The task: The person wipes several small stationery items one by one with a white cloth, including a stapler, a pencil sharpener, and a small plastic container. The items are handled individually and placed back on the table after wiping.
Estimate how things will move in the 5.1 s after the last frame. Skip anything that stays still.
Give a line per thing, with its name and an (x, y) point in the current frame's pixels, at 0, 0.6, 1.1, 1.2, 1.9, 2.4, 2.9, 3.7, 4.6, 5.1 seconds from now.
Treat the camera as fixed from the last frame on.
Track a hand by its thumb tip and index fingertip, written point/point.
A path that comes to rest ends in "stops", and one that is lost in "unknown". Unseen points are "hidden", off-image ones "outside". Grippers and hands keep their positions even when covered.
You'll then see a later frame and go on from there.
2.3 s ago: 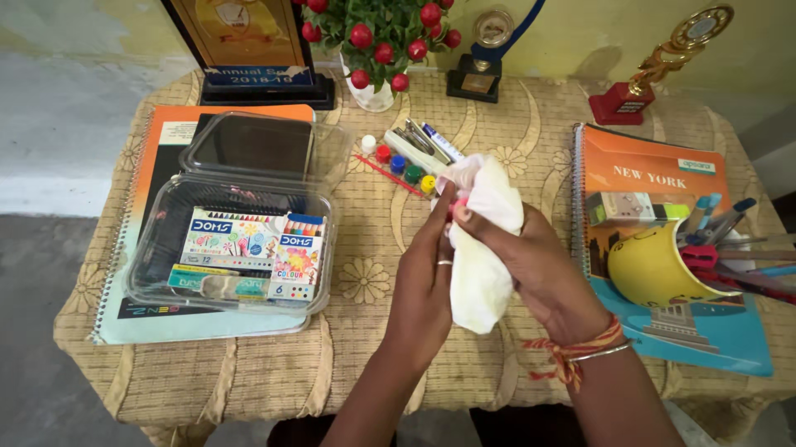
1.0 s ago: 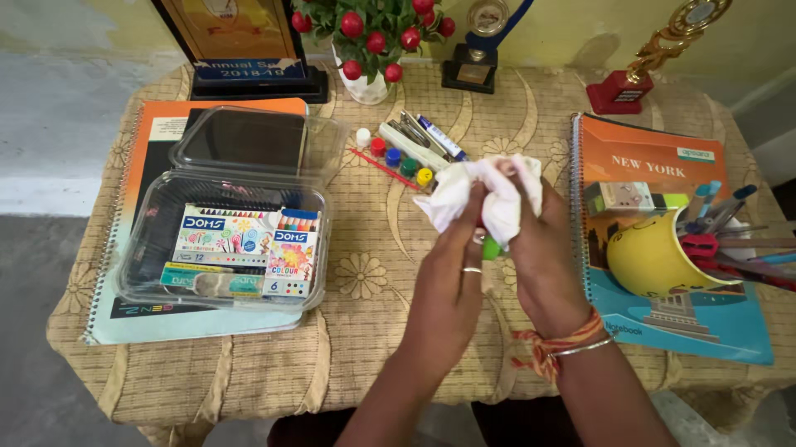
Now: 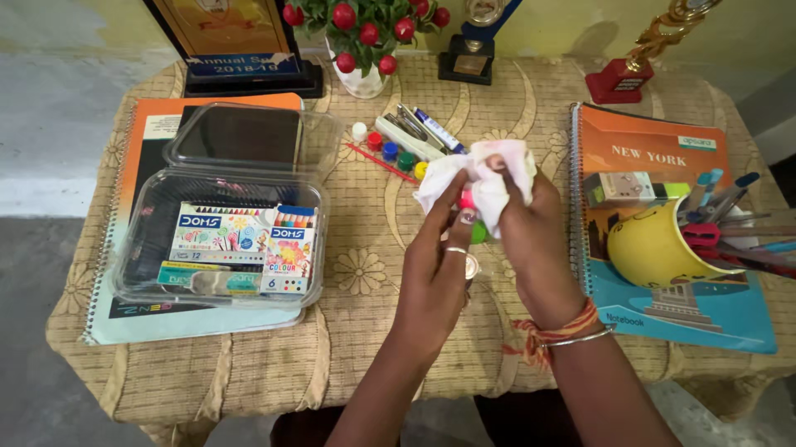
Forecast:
white cloth: (483, 183) (449, 201) (459, 195) (462, 197) (474, 188) (467, 190) (466, 191) (469, 193) (420, 239) (364, 282)
paint pot strip with pink and lime pots: (475, 230) (429, 170) (442, 198) (450, 200) (470, 200) (459, 199) (455, 198) (381, 208) (348, 203) (207, 225)
left hand: (463, 235)/(461, 190) (407, 214)/(407, 185) (418, 218)/(416, 172) (423, 238)/(428, 177) (438, 244)/(449, 176) (429, 217)/(432, 166) (427, 233)/(425, 166) (372, 196)/(364, 180) (329, 185)/(305, 162) (152, 214)/(155, 199)
right hand: (494, 163)/(483, 155) (439, 210)/(430, 188) (460, 199)/(439, 193) (463, 204)/(448, 188) (474, 192)/(459, 173) (474, 194)/(459, 171) (469, 191)/(455, 175) (517, 174)/(481, 162) (417, 237)/(409, 213) (363, 246)/(381, 206)

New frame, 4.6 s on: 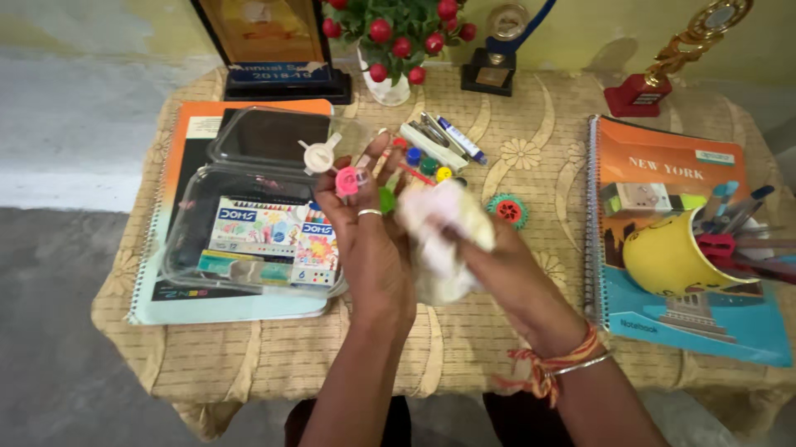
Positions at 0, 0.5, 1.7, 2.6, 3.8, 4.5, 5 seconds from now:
white cloth: (444, 236) (391, 273) (377, 290) (377, 290) (467, 191) (370, 234) (401, 210)
paint pot strip with pink and lime pots: (381, 199) (250, 216) (268, 214) stops
paint pot strip in primary colours: (422, 161) (422, 161) (400, 155) (478, 210) (436, 197) (342, 176) (278, 226)
left hand: (365, 181)/(342, 160) (203, 204)/(205, 190) (247, 206)/(226, 207) (464, 228)/(464, 199) (432, 210)/(427, 207) (329, 177)/(331, 165) (261, 252)/(295, 199)
right hand: (442, 233)/(433, 212) (392, 240)/(409, 203) (357, 197)/(355, 185) (530, 170)/(511, 167) (481, 213)/(478, 185) (378, 251)/(371, 216) (430, 209)/(424, 187)

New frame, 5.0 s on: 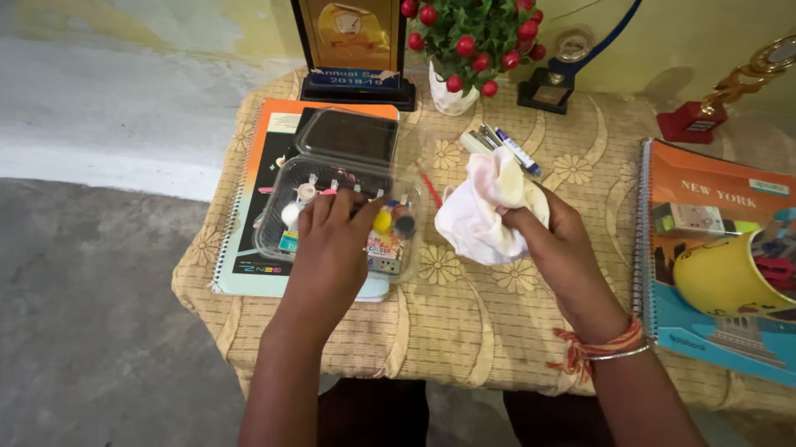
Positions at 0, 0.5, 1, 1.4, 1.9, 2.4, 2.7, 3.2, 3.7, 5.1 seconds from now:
white cloth: (489, 209) (494, 194) (436, 213) (543, 248) (591, 224) (547, 325) (583, 219) (548, 191) (559, 208) (563, 166)
paint pot strip in primary colours: (351, 219) (339, 231) stops
thin red paintbrush: (429, 186) (429, 186) (429, 186) (453, 203) (476, 220) (493, 232) (451, 228) (389, 223) (336, 218) (336, 218)
round green and red sharpener: (559, 223) (559, 223) (559, 223) (559, 223) (559, 223) (559, 223) hidden hidden hidden (485, 210)
left hand: (350, 238)/(387, 193) (343, 248)/(370, 205) (400, 228)/(404, 194) (471, 245)/(479, 217) (478, 257)/(479, 254) (482, 197)/(490, 188) (536, 253)/(542, 172) (397, 211)/(411, 205) (445, 222)/(461, 198) (495, 224)/(465, 188)
right hand: (508, 212)/(499, 192) (493, 214)/(509, 183) (434, 238)/(456, 214) (530, 254)/(547, 245) (586, 219)/(581, 214) (549, 302)/(534, 280) (575, 216)/(553, 210) (572, 173)/(554, 164) (545, 217)/(568, 189) (529, 181)/(551, 156)

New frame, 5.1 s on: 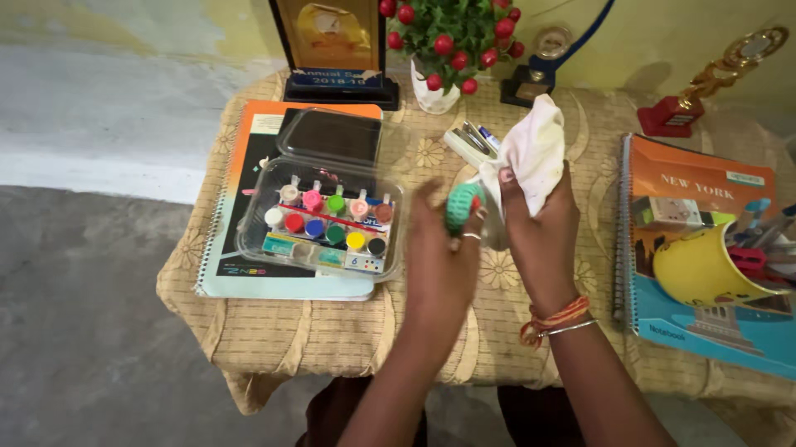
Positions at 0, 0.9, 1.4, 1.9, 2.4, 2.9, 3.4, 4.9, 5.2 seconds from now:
white cloth: (529, 159) (410, 253) (410, 253) (410, 253) (410, 253) (410, 253) (410, 253) (756, 245) (729, 252)
paint pot strip with pink and lime pots: (336, 205) (336, 205) (336, 205) (339, 201) (490, 193) (475, 192) stops
paint pot strip in primary colours: (325, 231) (325, 231) (325, 231) (321, 232) (481, 221) (470, 219) (470, 212) stops
round green and red sharpener: (463, 206) (338, 220) (315, 227) (325, 224) (488, 211) (476, 209) hidden (466, 205) (466, 205)
clear plastic lidded container: (322, 220) (322, 220) (317, 223) (324, 217) (482, 205) (464, 206) (458, 199) stops
white and blue marker: (490, 139) (490, 139) (490, 139) (490, 139) (490, 139) (502, 145) (547, 160) hidden hidden
left hand: (472, 219)/(443, 184) (328, 219)/(320, 191) (176, 184)/(190, 168) (255, 224)/(246, 219) (403, 207)/(396, 200) (403, 207)/(400, 200) (487, 196)/(479, 142) (670, 287)/(694, 204) (675, 255)/(689, 169)
right hand: (504, 176)/(526, 151) (410, 180)/(416, 168) (450, 143)/(415, 158) (388, 205)/(405, 199) (566, 167)/(564, 181) (526, 170)/(523, 156) (593, 185)/(596, 174) (750, 182)/(703, 186) (703, 222)/(678, 199)

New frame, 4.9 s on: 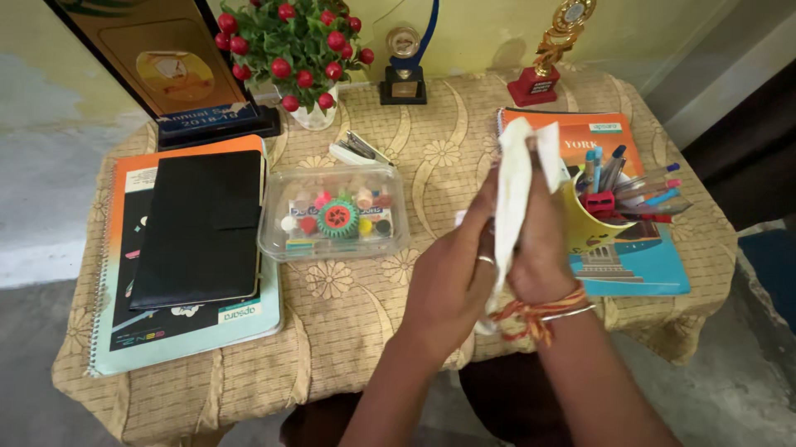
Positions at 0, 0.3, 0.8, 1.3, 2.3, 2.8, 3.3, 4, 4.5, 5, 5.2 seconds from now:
white cloth: (512, 205) (500, 216) (510, 254) (520, 236) (483, 252) stops
white and blue marker: hidden hidden hidden (509, 176) (593, 174) (561, 125) (452, 59) (448, 49) (455, 48) (467, 47) (464, 42)
yellow mug of pens: (588, 217) (588, 217) (588, 217) (588, 217) (591, 219) (557, 164) (469, 103) (466, 91) (476, 89) (487, 87) (484, 85)
gold trophy with red base: (549, 52) (549, 52) (549, 52) (549, 52) (549, 52) (549, 52) (549, 52) (549, 52) (556, 54) (572, 55) (570, 49)
left hand: (489, 254)/(484, 176) (480, 225)/(462, 147) (502, 164)/(493, 158) (518, 152)/(512, 140) (633, 177)/(622, 142) (473, 149)/(477, 126) (456, 189)/(456, 157) (460, 184)/(453, 154) (498, 102)/(455, 72) (511, 97)/(467, 67) (509, 100)/(468, 87)
right hand: (534, 145)/(505, 155) (503, 189)/(489, 171) (512, 211)/(509, 189) (525, 206)/(520, 190) (578, 237)/(628, 207) (548, 155)/(592, 128) (442, 84)/(519, 67) (484, 103)/(506, 87) (528, 86)/(559, 58) (548, 86)/(572, 61) (602, 93)/(623, 79)

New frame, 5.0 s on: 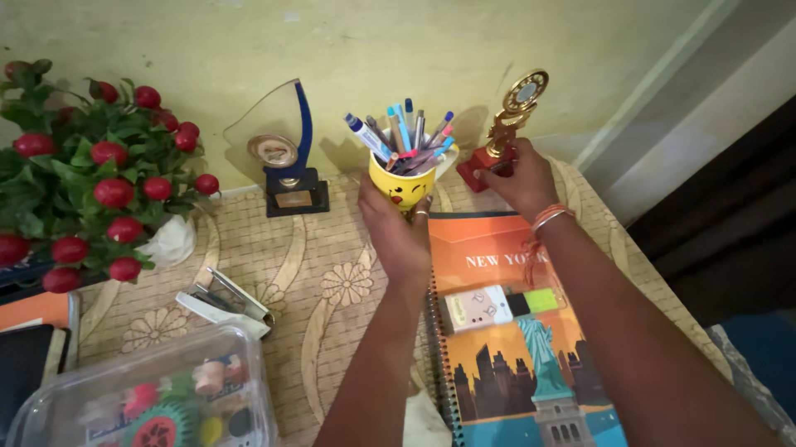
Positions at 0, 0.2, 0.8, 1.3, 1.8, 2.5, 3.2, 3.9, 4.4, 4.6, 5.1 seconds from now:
white cloth: (423, 422) (423, 422) (423, 422) (423, 422) (423, 422) (423, 422) (423, 422) (423, 422) (423, 422) (423, 422) (364, 445)
New York spiral notebook: (529, 335) (529, 335) (529, 344) (544, 347) (537, 334) stops
highlighter with neon yellow cap: (500, 305) (500, 305) (500, 305) (508, 299) (405, 291) (298, 248) (248, 269) stops
white stapler: (225, 305) (225, 305) (225, 305) (225, 305) (225, 305) (225, 305) (225, 305) (209, 276) (108, 384) outside outside
left hand: (426, 203)/(364, 170) (421, 211)/(370, 192) (443, 325)/(422, 284) (459, 303)/(426, 272) (376, 301)/(352, 282) (282, 302)/(270, 286) (124, 415)/(36, 359) outside outside/(85, 376) outside/(117, 403) outside/(132, 417)
right hand: (477, 174)/(503, 144) (541, 185)/(564, 166) (585, 272)/(583, 236) (561, 271)/(565, 265) (426, 267)/(449, 224) (297, 252)/(311, 198) (224, 337)/(216, 304) (205, 301)/(237, 271) (72, 406)/(124, 327) (150, 443)/(197, 357) (334, 440)/(341, 387)

